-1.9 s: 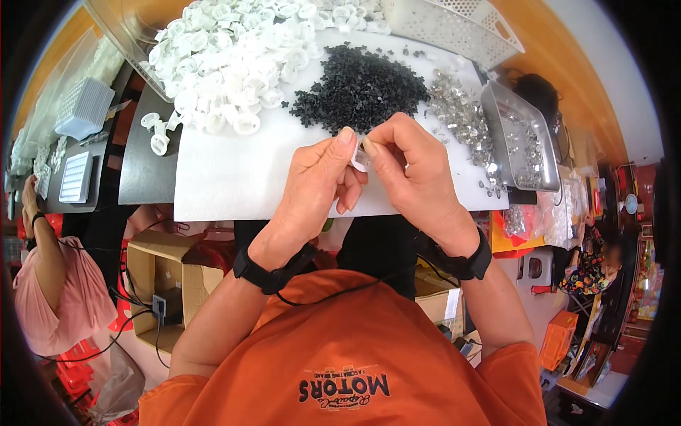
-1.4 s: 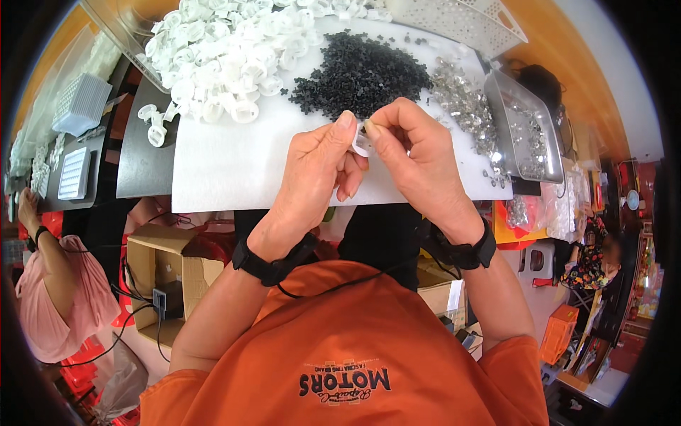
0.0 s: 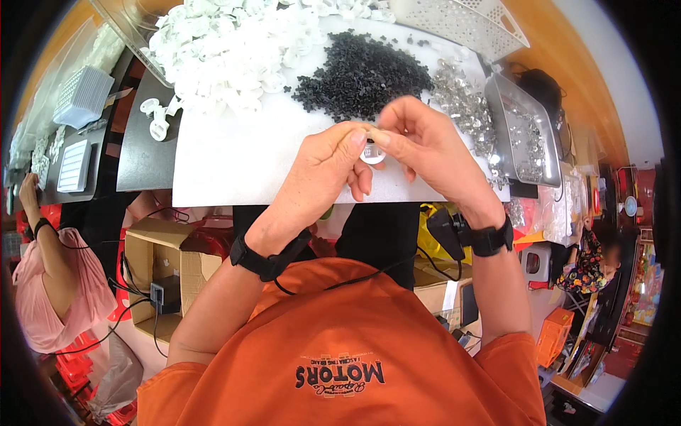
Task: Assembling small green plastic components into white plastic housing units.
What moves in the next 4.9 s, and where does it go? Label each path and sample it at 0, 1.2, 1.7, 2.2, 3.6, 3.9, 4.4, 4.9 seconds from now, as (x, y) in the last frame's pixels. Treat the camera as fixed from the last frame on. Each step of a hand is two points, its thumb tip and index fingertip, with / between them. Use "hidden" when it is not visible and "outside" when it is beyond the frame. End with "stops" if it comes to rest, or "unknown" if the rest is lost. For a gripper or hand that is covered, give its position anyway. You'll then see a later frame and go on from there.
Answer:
white round plastic housing: (372, 150) (384, 159) (384, 162) (381, 165) hidden hidden hidden hidden
white round plastic housing: hidden hidden hidden hidden hidden hidden (295, 60) (336, 63)
left hand: (362, 129)/(384, 139) (382, 153)/(390, 154) (381, 156)/(390, 158) (375, 158)/(392, 157) (384, 161)/(396, 156) (388, 168)/(402, 163) (389, 173)/(398, 174) (378, 155)/(393, 160)
right hand: (377, 132)/(386, 138) (393, 158)/(397, 169) (393, 162)/(395, 172) (395, 163)/(396, 172) (437, 13)/(433, 17) (320, 57)/(328, 54) (308, 56)/(325, 60) (359, 70)/(362, 77)

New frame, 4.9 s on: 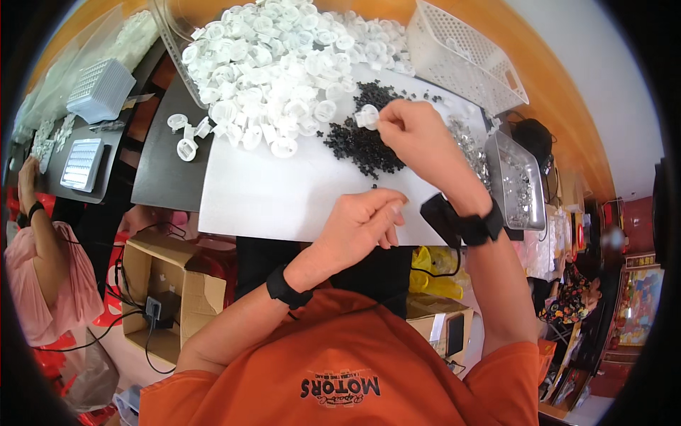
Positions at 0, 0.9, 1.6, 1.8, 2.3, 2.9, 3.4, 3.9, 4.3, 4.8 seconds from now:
white round plastic housing: (367, 117) (391, 194) stops
small silver metal clip: hidden hidden hidden hidden hidden (415, 180) (408, 192) (411, 192) (392, 198) (390, 198)
left hand: (396, 204)/(405, 208) (378, 174)/(400, 184) (387, 179)/(403, 195) (386, 178)/(402, 196) (387, 182)/(402, 200) (388, 182)/(402, 199) (386, 181)/(400, 197) (375, 172)/(394, 187) (380, 172)/(395, 192) (385, 173)/(395, 197)
right hand: (387, 127)/(387, 133) (411, 197)/(406, 202) (448, 183)/(443, 190) (466, 172)/(465, 172) (452, 170)/(457, 174) (424, 179)/(427, 177) (422, 198)/(419, 196) (421, 195)/(422, 196) (406, 204)/(406, 208) (404, 206)/(407, 205)

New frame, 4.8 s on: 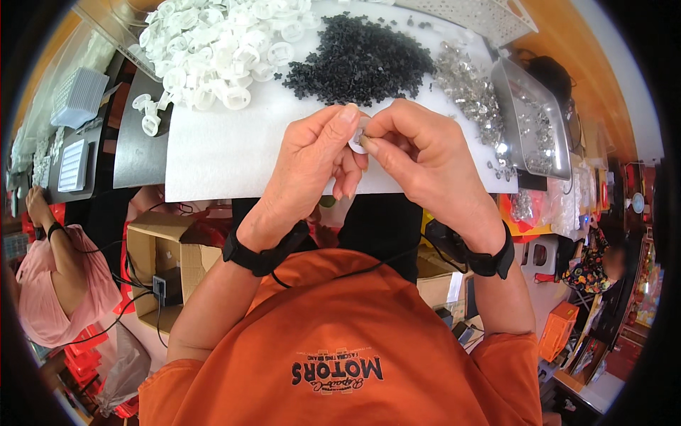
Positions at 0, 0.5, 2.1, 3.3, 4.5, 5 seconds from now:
small black plastic piece: (420, 84) (420, 84) (420, 84) (420, 84) (413, 111) hidden
left hand: (348, 105)/(370, 136) (347, 104)/(369, 138) (356, 117)/(372, 126) (362, 127)/(380, 127) (357, 125)/(378, 125) unknown
right hand: (379, 144)/(383, 142) (385, 161)/(373, 136) (365, 141)/(365, 149) (438, 107)/(431, 99) (431, 116)/(430, 116) (423, 114)/(424, 112)

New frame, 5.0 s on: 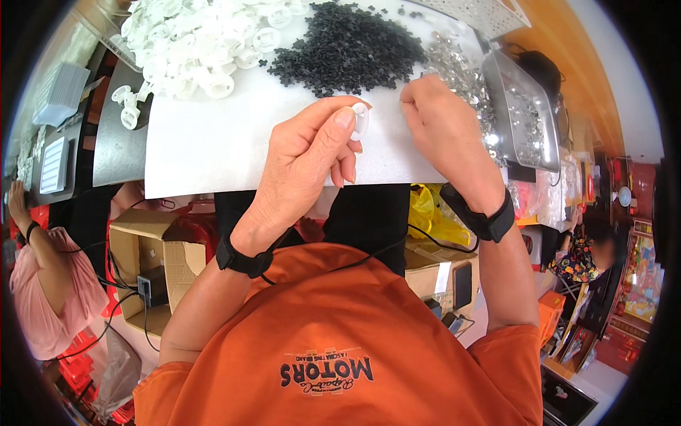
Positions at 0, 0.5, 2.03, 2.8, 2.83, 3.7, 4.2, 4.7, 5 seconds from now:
white round plastic housing: (360, 122) (359, 122) (346, 121) (352, 135) (353, 135) (365, 139) (365, 139) (370, 140) (371, 144)
small black plastic piece: hidden hidden (343, 106) hidden hidden (362, 133) stops
right hand: (414, 103)/(415, 102) (418, 105)/(417, 105) (359, 108)/(367, 110) (353, 132)/(370, 125) (354, 130)/(370, 124) (376, 137)/(386, 155) (377, 139)/(386, 154) stops

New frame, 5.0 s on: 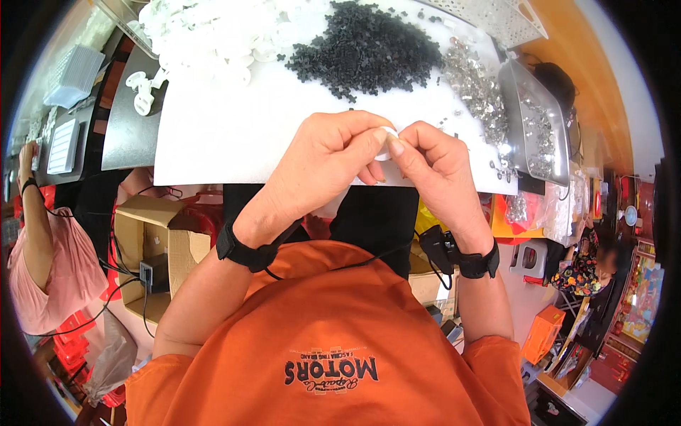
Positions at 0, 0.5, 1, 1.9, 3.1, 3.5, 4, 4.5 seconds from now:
white round plastic housing: (285, 34) (285, 34) (285, 34) (285, 34) (285, 34) (285, 34) (340, 30) (388, 125)
left hand: (376, 137)/(397, 138) (377, 137)/(395, 138) (373, 139)/(396, 136) (374, 130)/(398, 128) (380, 136)/(396, 134) (383, 140)/(399, 137) (374, 128)/(387, 111) (375, 131)/(391, 114)
right hand: (393, 144)/(400, 160) (394, 144)/(400, 161) (393, 144)/(399, 160) (398, 132)/(404, 153) outside (308, 32)/(302, 20) (358, 36)/(377, 49) (396, 141)/(392, 159)

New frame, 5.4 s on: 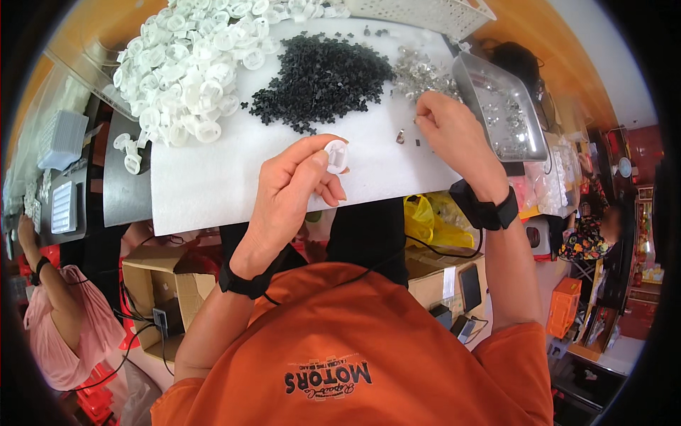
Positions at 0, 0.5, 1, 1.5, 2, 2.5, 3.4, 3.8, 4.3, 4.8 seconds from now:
small silver metal clip: hidden (362, 145) (333, 154) (333, 150) (332, 151) hidden hidden hidden (331, 148) (334, 149)
left hand: (321, 154)/(345, 148) (319, 151)/(344, 148) (317, 147)/(343, 146) (319, 147)/(339, 141) (323, 152)/(339, 136) (329, 159)/(341, 138) (333, 166)/(340, 137) (334, 166)/(342, 139) (321, 154)/(337, 131) (327, 155)/(341, 136)
right hand: (429, 118)/(428, 116) (370, 147)/(376, 149) (350, 165)/(351, 162) (353, 178)/(342, 155) (341, 169)/(342, 161) (342, 158)/(343, 161) (348, 159)/(343, 165) (343, 165)/(340, 167) (348, 153)/(348, 157) (360, 141)/(361, 140)

